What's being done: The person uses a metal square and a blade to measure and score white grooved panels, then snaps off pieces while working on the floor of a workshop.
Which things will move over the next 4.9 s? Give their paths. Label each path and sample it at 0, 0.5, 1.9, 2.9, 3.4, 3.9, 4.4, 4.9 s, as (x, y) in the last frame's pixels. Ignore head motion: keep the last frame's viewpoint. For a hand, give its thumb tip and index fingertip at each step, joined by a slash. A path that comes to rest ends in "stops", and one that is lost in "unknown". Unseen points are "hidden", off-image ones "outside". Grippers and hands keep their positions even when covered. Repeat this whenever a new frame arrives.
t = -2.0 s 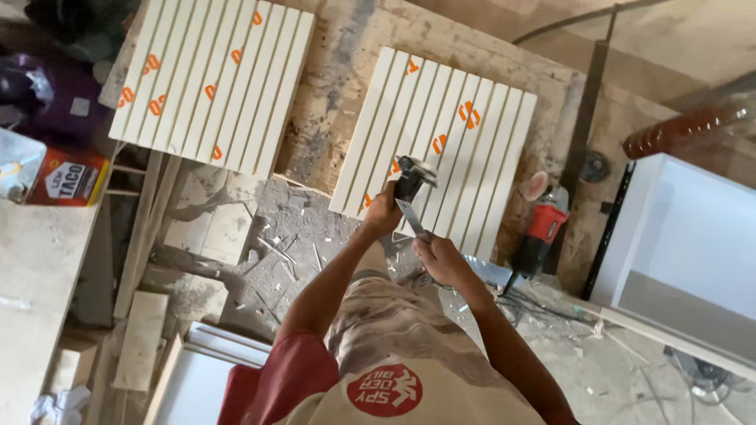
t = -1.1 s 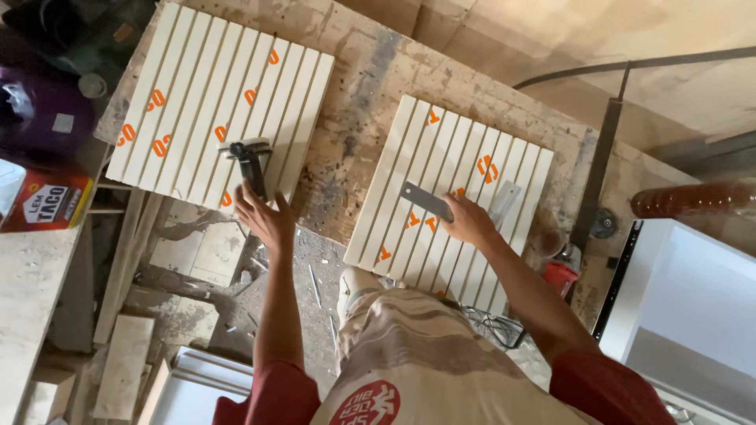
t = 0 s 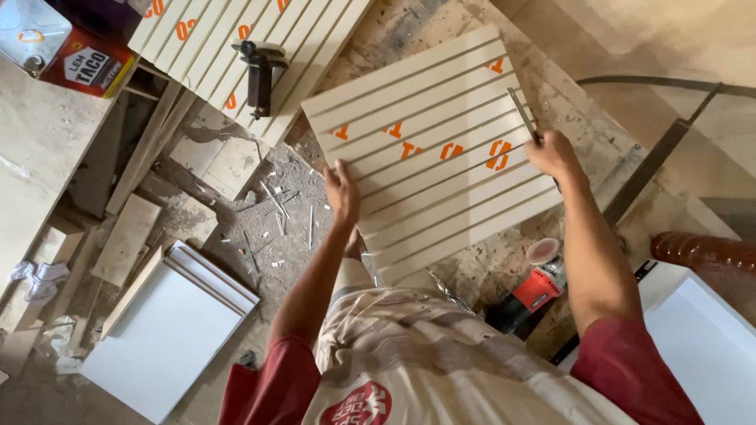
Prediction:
metal try square: (527, 123) (485, 224) (361, 183) (345, 221) (350, 234) (353, 233) (361, 236) (367, 245)
white grooved panel: (432, 151) (430, 162) (410, 158) (416, 152) stops
left hand: (337, 160)/(337, 165) (375, 68)/(368, 76) (336, 193)/(309, 176) (286, 166)/(306, 173) (301, 166)/(304, 169) (301, 161)/(303, 170) (302, 162)/(294, 156) (305, 169)/(293, 159)
right hand: (524, 145)/(529, 144) (473, 239)/(480, 241) (356, 192)/(363, 177) (321, 194)/(320, 186) (316, 193)/(314, 188) (312, 191)/(314, 184) (315, 195)/(318, 182) (322, 200)/(328, 189)

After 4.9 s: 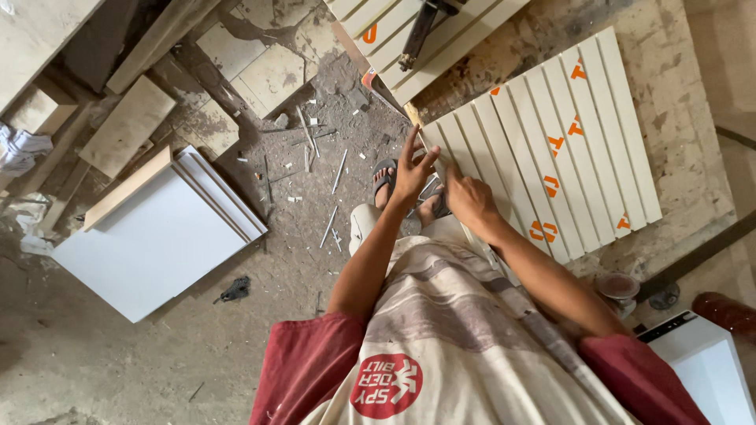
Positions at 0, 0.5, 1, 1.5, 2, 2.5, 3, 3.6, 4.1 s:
metal try square: (482, 248) (484, 252) (489, 251) (495, 264) (501, 278) (502, 285) (514, 302) (515, 306) (521, 317)
left hand: (438, 146)/(416, 125) (444, 147)/(431, 138) (446, 145)/(438, 140) (451, 160)/(439, 154) (457, 174)/(449, 172) (458, 184)/(453, 181) (472, 206)/(464, 198) (475, 215)/(466, 207) (481, 230)/(466, 213)
right hand: (444, 185)/(450, 174) (448, 190)/(449, 180) (451, 185)/(451, 170) (462, 205)/(456, 189) (464, 215)/(463, 204) (463, 226)/(466, 208) (479, 241)/(478, 230) (483, 248)/(481, 231) (488, 264)/(489, 251)

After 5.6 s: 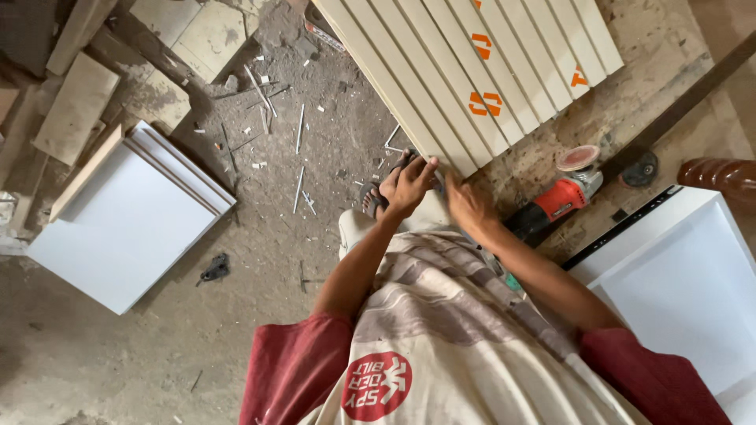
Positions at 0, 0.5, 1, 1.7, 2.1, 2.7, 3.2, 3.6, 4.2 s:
metal try square: (487, 255) (499, 265) (504, 256) (504, 266) (501, 265) (498, 269) (463, 196) (433, 158) (378, 84)
left hand: (440, 162)/(437, 163) (416, 156)/(432, 167) (436, 158)/(444, 167) (443, 165)/(443, 168) (447, 163)/(446, 163) (456, 172)/(449, 163) (272, 84)/(297, 64) (223, 86)/(207, 104) (329, 20)/(330, 22)
right hand: (455, 188)/(448, 176) (455, 198)/(457, 188) (457, 199)/(454, 188) (461, 202)/(455, 182) (461, 199)/(456, 186) (459, 206)/(457, 194) (454, 197)/(458, 194) (417, 125)/(416, 135) (347, 31)/(359, 33)

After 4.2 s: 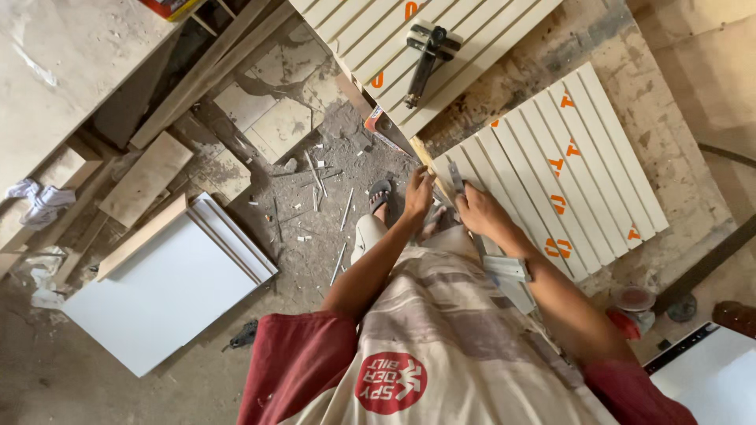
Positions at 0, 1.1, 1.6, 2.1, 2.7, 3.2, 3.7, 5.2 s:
metal try square: (478, 236) (519, 166) (462, 112) (431, 114) (417, 116) (417, 103) (415, 107) (414, 117)
left hand: (431, 172)/(426, 167) (449, 188)/(454, 193) (458, 185)/(422, 171) (452, 184)/(428, 165) (447, 187)/(428, 172) (447, 183)/(430, 171) (439, 185)/(425, 178) (442, 183)/(432, 176)
right hand: (458, 195)/(462, 191) (479, 161)/(473, 161) (441, 123)/(430, 145) (421, 130)/(421, 151) (407, 129)/(415, 154) (409, 124)/(415, 151) (405, 121)/(411, 138) (398, 123)/(403, 136)

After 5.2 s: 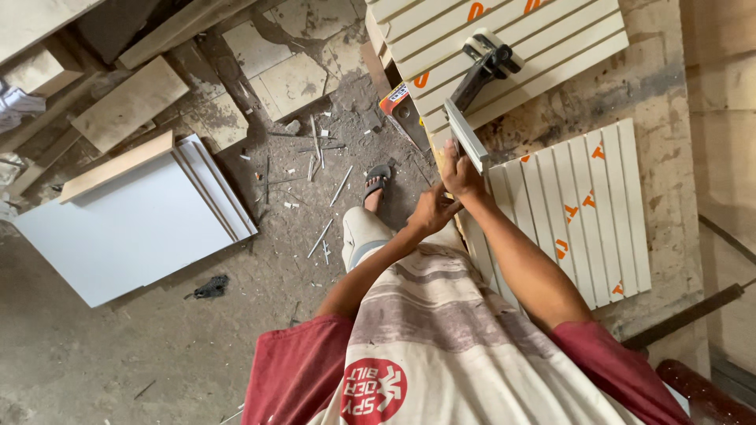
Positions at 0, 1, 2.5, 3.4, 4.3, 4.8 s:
metal try square: (462, 136) (548, 130) (574, 204) (568, 201) (528, 264) (528, 271)
left hand: (464, 202)/(454, 191) (460, 188)/(460, 175) (456, 183)/(452, 179) (501, 182)/(506, 176) (488, 187)/(454, 175) (496, 189)/(461, 194)
right hand: (445, 139)/(444, 151) (521, 143)/(505, 169) (545, 208)/(526, 225) (550, 203)/(520, 201) (502, 220)/(499, 197) (498, 219)/(494, 195)

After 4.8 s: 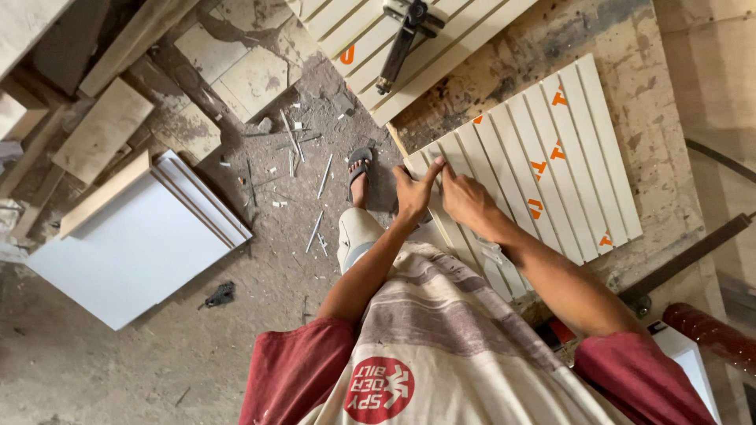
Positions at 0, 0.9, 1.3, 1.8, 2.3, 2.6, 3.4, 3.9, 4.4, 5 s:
metal try square: (488, 242) (486, 257) (490, 265) (491, 270) (478, 265) (487, 275) (492, 287) (500, 292) (508, 303) (509, 290)
left hand: (441, 161)/(413, 171) (443, 162)/(405, 153) (448, 168)/(425, 143) (455, 171)/(434, 135) (457, 183)/(442, 143) (461, 192)/(439, 148) (468, 203)/(431, 174) (475, 215)/(432, 186) (485, 229)/(446, 191) (463, 212)/(442, 184)
right hand: (449, 192)/(444, 167) (452, 196)/(446, 174) (455, 199)/(447, 176) (459, 207)/(453, 183) (458, 209)/(451, 187) (462, 218)/(454, 197) (466, 224)/(466, 201) (475, 239)/(473, 213) (477, 247)/(476, 224) (474, 235)/(466, 211)

